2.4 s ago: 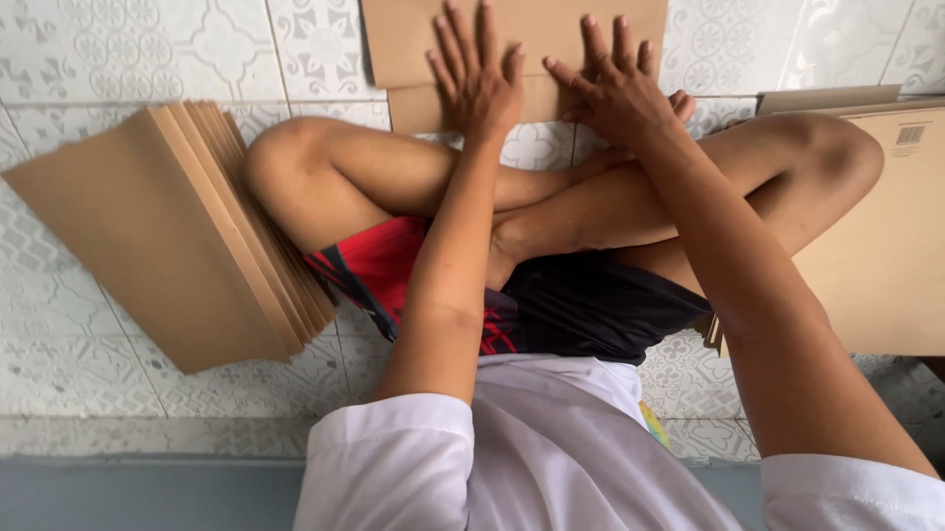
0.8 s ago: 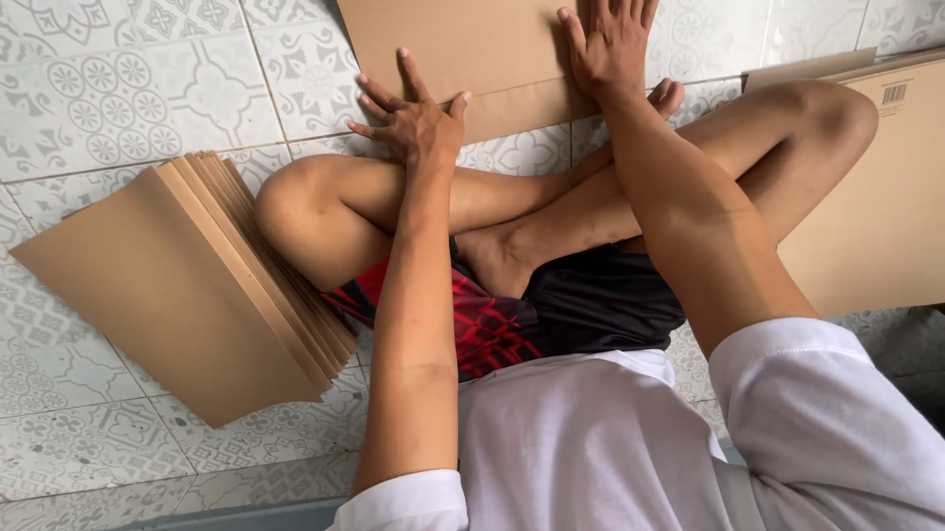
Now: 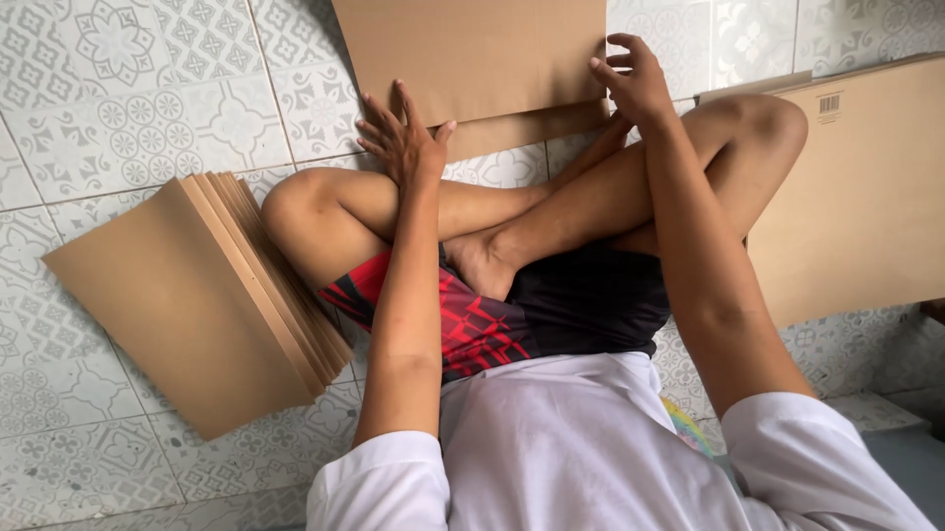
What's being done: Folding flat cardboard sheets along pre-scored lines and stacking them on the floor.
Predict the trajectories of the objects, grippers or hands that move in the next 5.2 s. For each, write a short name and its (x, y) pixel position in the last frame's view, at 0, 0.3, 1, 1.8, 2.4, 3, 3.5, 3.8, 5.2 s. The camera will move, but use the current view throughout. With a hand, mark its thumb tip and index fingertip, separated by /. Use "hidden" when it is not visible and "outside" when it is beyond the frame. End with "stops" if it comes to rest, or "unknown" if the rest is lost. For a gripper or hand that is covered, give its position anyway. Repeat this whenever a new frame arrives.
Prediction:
folded brown cardboard sheet: (475, 52) (484, 48) (489, 31) (477, 18) (472, 34) (479, 59) (478, 65) (487, 71) (466, 76)
left hand: (453, 122)/(396, 81) (452, 125)/(405, 80) (480, 126)/(433, 111) outside (334, 85)/(353, 103) (356, 97)/(356, 117) (373, 108)/(370, 111) (388, 120)/(377, 118) (416, 119)/(368, 53)
right hand: (595, 64)/(612, 39) (590, 73)/(614, 43) (498, 148)/(509, 133) (605, 60)/(630, 4) (583, 46)/outside (589, 78)/(590, 69) (595, 59)/(598, 71) (585, 85)/(583, 78) (558, 77)/(532, 43)

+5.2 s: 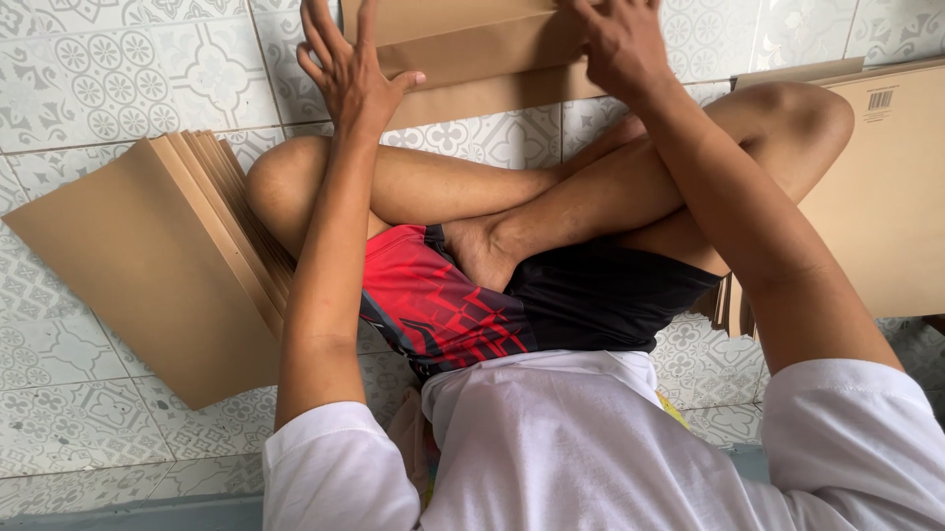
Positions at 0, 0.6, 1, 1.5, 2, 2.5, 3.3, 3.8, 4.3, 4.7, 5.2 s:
folded brown cardboard sheet: (480, 30) (491, 31) (490, 34) (493, 40) (496, 39) (499, 40) (491, 51) (488, 53) (479, 55) (472, 52) (479, 41)
left hand: (421, 76)/outside (450, 79)/(434, 24) (453, 90)/(444, 26) (450, 99)/(442, 35) (445, 91)/(439, 28) (446, 96)/(439, 34) (444, 104)/(445, 42) (442, 105)/(436, 38) (428, 108)/(415, 33) (377, 112)/(351, 31) (368, 74)/(312, 12)
right hand: (585, 39)/outside (541, 56)/outside (538, 73)/(553, 6) (546, 79)/(553, 11) (615, 38)/(632, 48) (617, 71)/(624, 61) (557, 93)/(555, 32) (551, 76)/(560, 17) (598, 79)/(623, 40) (601, 61)/(620, 21) (623, 24)/(630, 31)

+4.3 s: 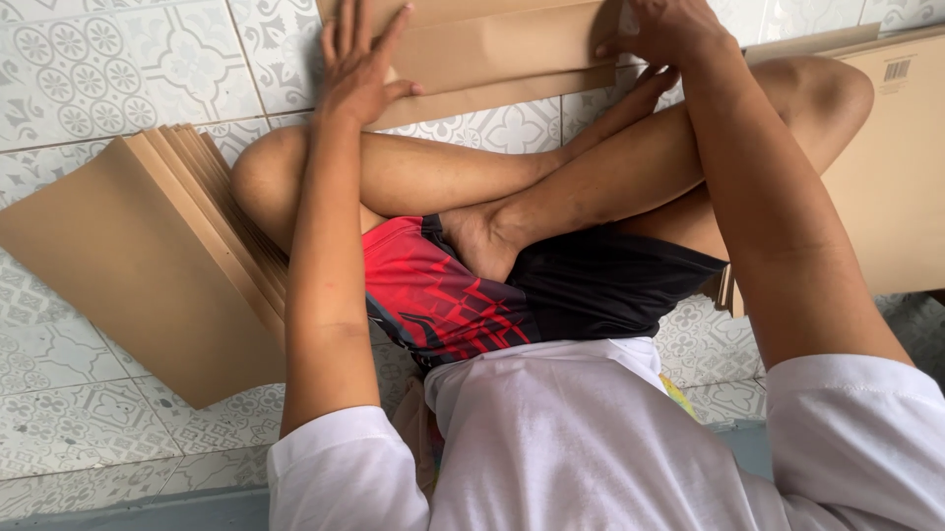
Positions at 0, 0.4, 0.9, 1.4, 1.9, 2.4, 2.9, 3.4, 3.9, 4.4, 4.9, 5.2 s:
folded brown cardboard sheet: (472, 32) (465, 29) (473, 16) (478, 13) (474, 16) (479, 0) (475, 5) (474, 1) (482, 6) (483, 10) (479, 9) (474, 9)
left hand: (420, 90)/(404, 9) (367, 95)/(335, 9) (356, 54)/outside (360, 64)/outside (371, 76)/(420, 21) (431, 42)/(409, 9) (428, 47)/outside (441, 43)/(425, 10) (433, 60)/(439, 37) (426, 70)/(460, 34) (428, 57)/(437, 6) (424, 53)/(435, 4)
right hand: (600, 56)/(626, 13) (602, 37)/outside outside/(633, 3) (616, 11)/(598, 21) (608, 35)/(551, 22) unknown

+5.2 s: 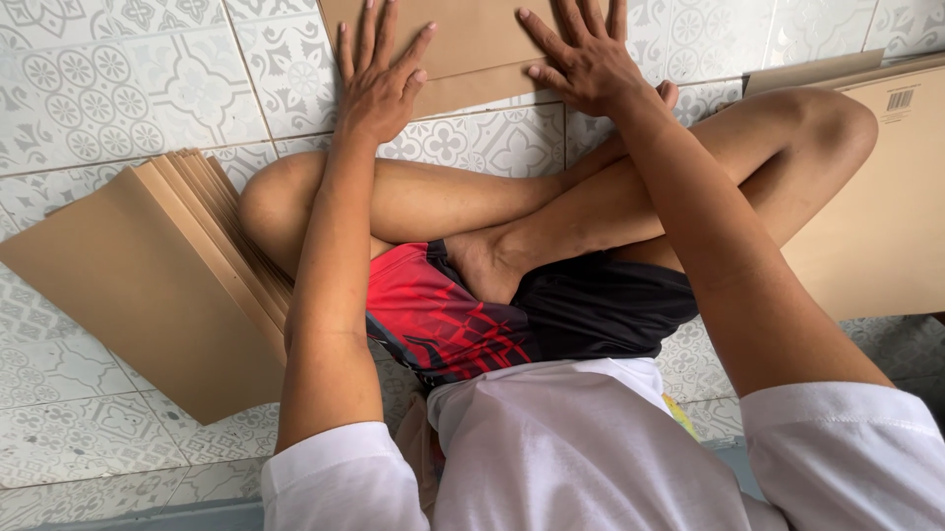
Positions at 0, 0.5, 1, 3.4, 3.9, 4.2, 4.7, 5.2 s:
folded brown cardboard sheet: (472, 30) (473, 18) (479, 28) outside outside outside outside (187, 223)
flat brown cardboard sheet: (480, 89) (480, 89) (480, 89) (523, 5) (782, 252) (907, 418) stops
left hand: (421, 73)/(432, 23) (530, 59)/(514, 0) (433, 39)/outside (393, 42)/outside (522, 93)/(509, 58) outside (423, 12)/(404, 1) (104, 296)/(86, 263)

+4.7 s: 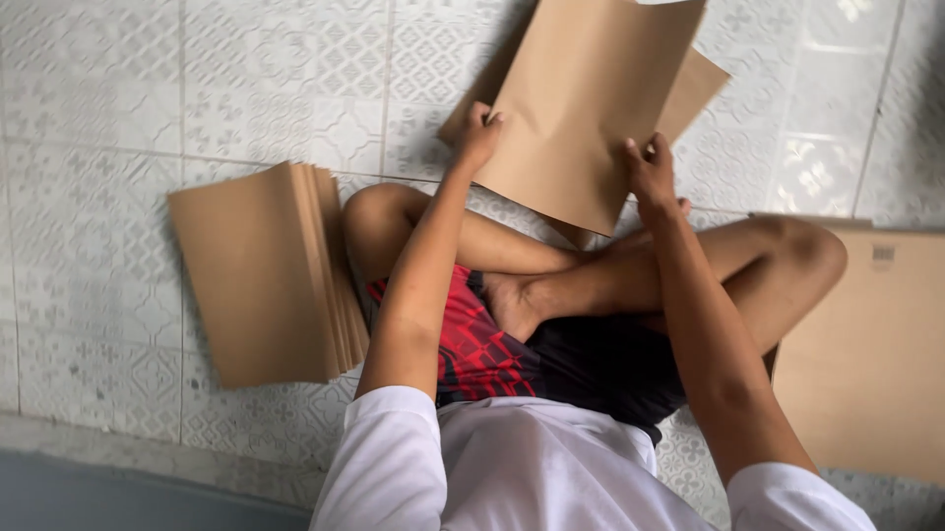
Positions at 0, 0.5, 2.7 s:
folded brown cardboard sheet: (588, 103) (332, 169) (267, 291)
left hand: (503, 117)/(491, 113) (245, 215)/(242, 197) (283, 297)/(247, 287)
right hand: (630, 139)/(635, 139) (402, 194)/(399, 178) (258, 222)/(273, 207)

